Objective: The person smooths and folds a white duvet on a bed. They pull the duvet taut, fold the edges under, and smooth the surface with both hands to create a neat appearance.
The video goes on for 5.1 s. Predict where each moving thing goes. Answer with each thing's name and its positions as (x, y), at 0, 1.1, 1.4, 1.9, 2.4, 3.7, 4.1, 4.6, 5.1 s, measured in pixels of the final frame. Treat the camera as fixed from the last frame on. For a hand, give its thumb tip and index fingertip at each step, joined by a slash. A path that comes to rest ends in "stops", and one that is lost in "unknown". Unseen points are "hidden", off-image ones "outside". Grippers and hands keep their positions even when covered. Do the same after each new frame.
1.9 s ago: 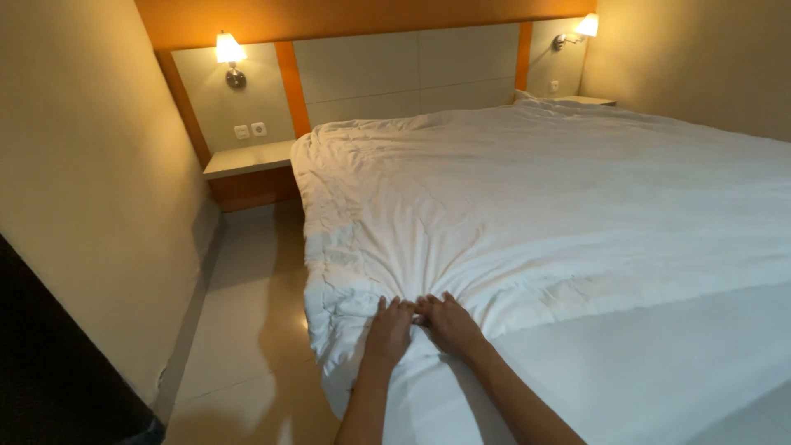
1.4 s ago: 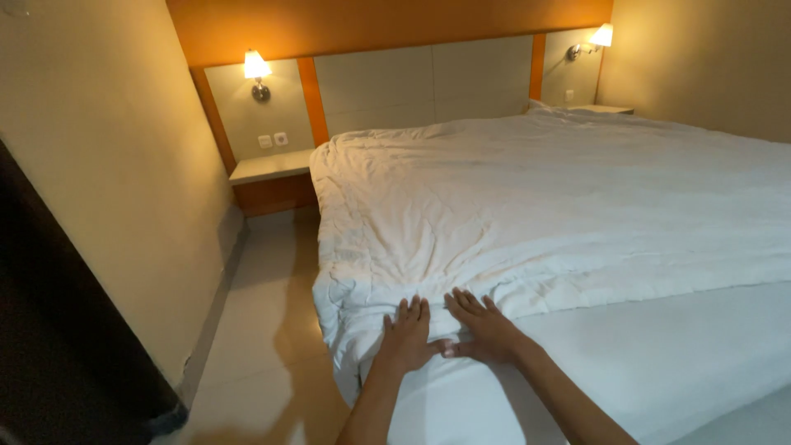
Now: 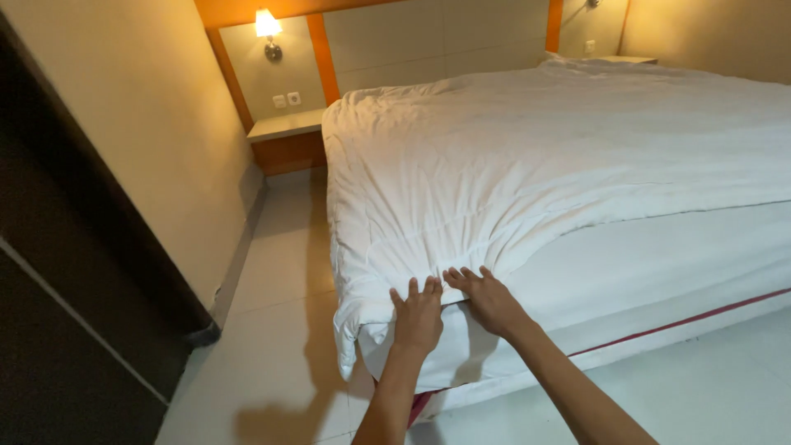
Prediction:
white duvet: (525, 155) (497, 150) (516, 159) (543, 172) (582, 173) (592, 193) (637, 165) (637, 158) (629, 147)
left hand: (432, 308)/(435, 283) (418, 284)/(415, 253) (423, 288)/(420, 260) (432, 312)/(433, 276) (459, 351)/(467, 307) (517, 355)/(519, 308) (605, 291)/(586, 255) (569, 239)/(576, 206) (569, 238)/(573, 209)
right hand: (469, 297)/(447, 274) (464, 283)/(444, 244) (470, 284)/(445, 255) (478, 294)/(457, 267) (517, 332)/(493, 298) (560, 350)/(553, 301) (627, 269)/(631, 229) (623, 237)/(631, 190) (613, 228)/(612, 201)

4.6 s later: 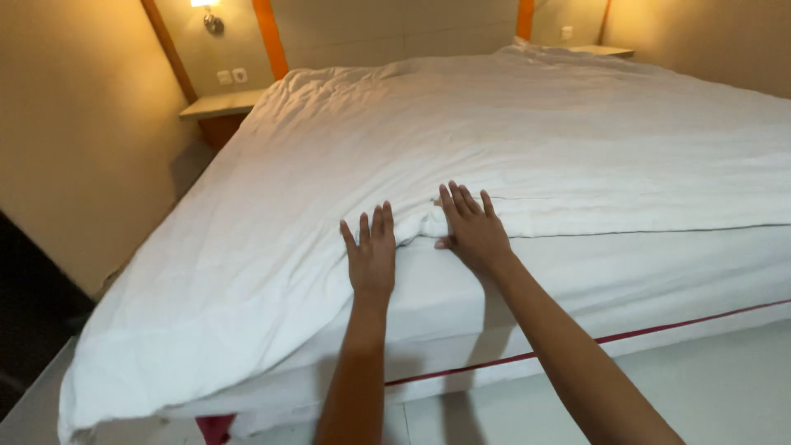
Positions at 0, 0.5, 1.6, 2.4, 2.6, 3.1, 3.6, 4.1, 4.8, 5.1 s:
white duvet: (457, 146) (451, 132) (450, 146) (473, 140) (487, 139) (499, 133) (472, 138) (502, 127) (542, 131) (546, 126)
left hand: (379, 243)/(382, 204) (374, 243)/(376, 207) (381, 329)/(414, 286) (579, 288)/(543, 231) (588, 267)/(552, 222) (569, 255)/(548, 224) (536, 256)/(541, 222) (532, 252)/(541, 216) (555, 303)/(571, 253) (552, 306)/(568, 253)
right hand: (435, 245)/(446, 187) (433, 233)/(435, 199) (520, 308)/(472, 270) (610, 251)/(599, 202) (618, 253)/(604, 208) (603, 249)/(588, 206) (584, 249)/(571, 214) (589, 243)/(577, 207) (646, 279)/(613, 239) (642, 281)/(612, 239)

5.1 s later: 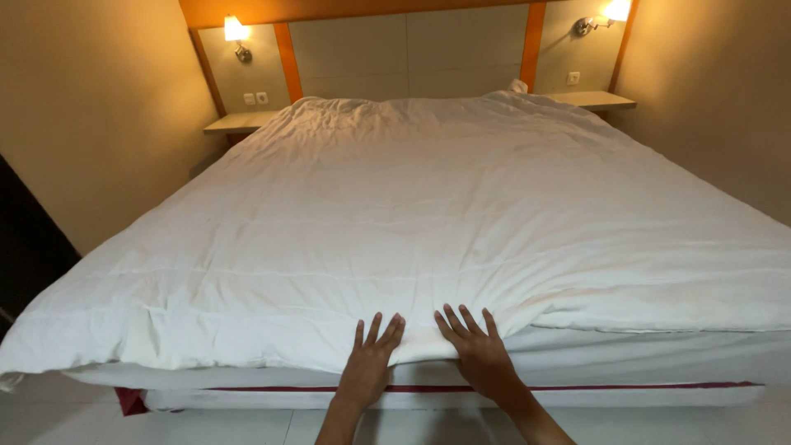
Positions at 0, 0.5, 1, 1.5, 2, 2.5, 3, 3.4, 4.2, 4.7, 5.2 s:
white duvet: (398, 204) (433, 194) (459, 189) (460, 197) (493, 201) (525, 201) (525, 206) (544, 205) (573, 202) (609, 209) (601, 203)
left hand: (377, 368)/(402, 322) (533, 335)/(503, 286) (575, 294)/(543, 272) (591, 315)/(560, 272) (600, 306)/(590, 283) (623, 321)/(609, 293) (656, 319)/(641, 289) (654, 334)/(657, 305) (695, 321)/(688, 295) (747, 331)/(722, 289) (755, 325)/(751, 294)
right hand: (462, 359)/(437, 315) (577, 303)/(573, 263) (594, 310)/(587, 269) (599, 313)/(596, 274) (623, 308)/(612, 282) (654, 326)/(638, 293) (675, 322)/(656, 287) (695, 331)/(677, 305) (728, 317)/(708, 292) (780, 332)/(748, 290) outside/(774, 292)

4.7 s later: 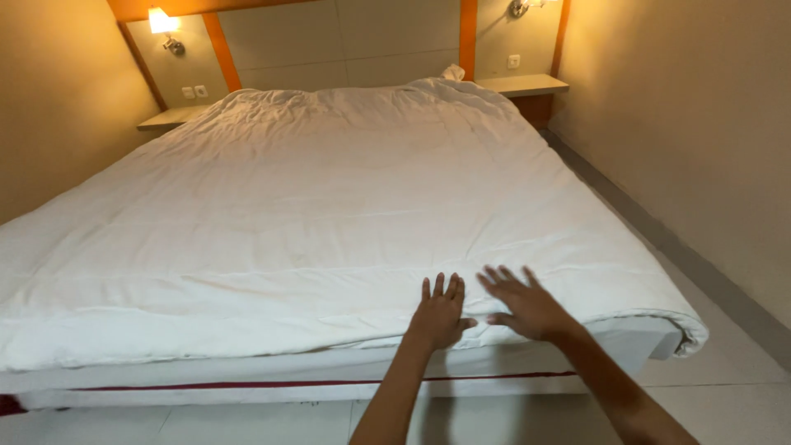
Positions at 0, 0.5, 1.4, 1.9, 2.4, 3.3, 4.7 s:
white duvet: (340, 200) (329, 195) (343, 203) (402, 202) (436, 221) (439, 237) (357, 238)
left hand: (474, 320)/(462, 279) (481, 314)/(484, 283) (526, 323)/(515, 273) (560, 311)/(557, 287) (555, 327)/(559, 298) (576, 332)/(586, 303) (445, 309)/(444, 286)
right hand: (484, 322)/(474, 279) (506, 306)/(492, 281) (535, 318)/(532, 269) (587, 307)/(572, 283) (593, 331)/(580, 301) (648, 334)/(625, 309) (485, 307)/(469, 285)

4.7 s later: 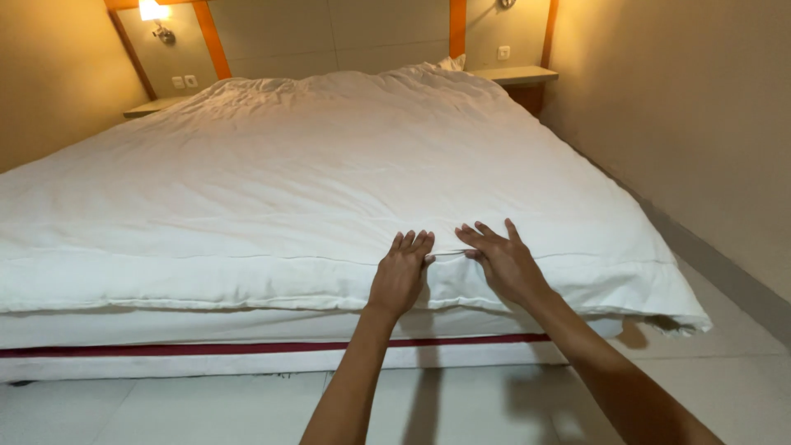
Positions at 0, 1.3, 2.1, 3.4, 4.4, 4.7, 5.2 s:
white duvet: (336, 179) (328, 187) (289, 188) (287, 185) (377, 179) (389, 173) (361, 98)
left hand: (431, 260)/(430, 236) (340, 282)/(348, 235) (304, 276)/(312, 254) (307, 281)/(324, 262) (484, 251)/(493, 221) (483, 264)/(502, 235) (523, 219)/(513, 204)
right hand: (474, 254)/(457, 232) (378, 286)/(383, 237) (365, 272)/(344, 248) (378, 279)/(355, 252) (536, 245)/(531, 216) (550, 251)/(538, 226) (550, 196)/(544, 185)

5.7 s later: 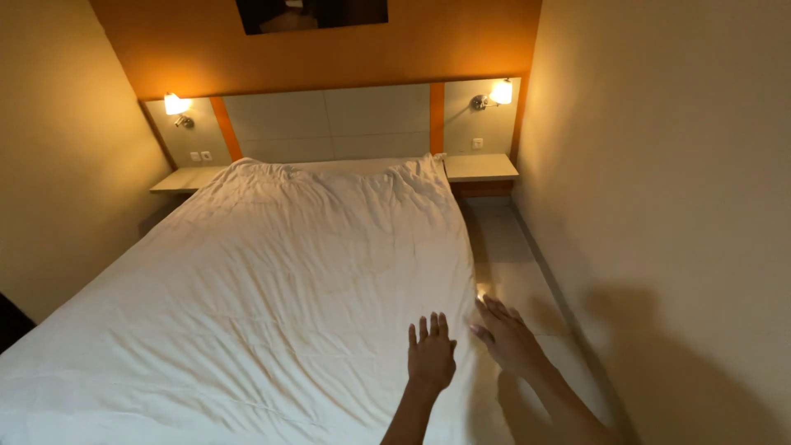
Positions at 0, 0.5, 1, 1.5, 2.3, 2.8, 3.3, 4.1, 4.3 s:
white duvet: (303, 284) (303, 284) (303, 284) (303, 284) (303, 284) (303, 284) (303, 284) (325, 149) (325, 151)
left hand: (452, 344)/(440, 317) (480, 290)/(458, 264) (484, 232)/(465, 212) (498, 181)/(482, 163) (467, 144)/(457, 130) (450, 136)/(441, 124) (430, 126)/(422, 118) (401, 163)/(393, 155) (399, 166)/(394, 158)
right hand: (473, 329)/(478, 303) (503, 284)/(505, 257) (504, 229)/(506, 209) (509, 170)/(508, 155) (485, 133)/(482, 122) (459, 121)/(457, 112) (439, 116)/(437, 110) (407, 157)/(403, 149) (408, 162)/(405, 153)

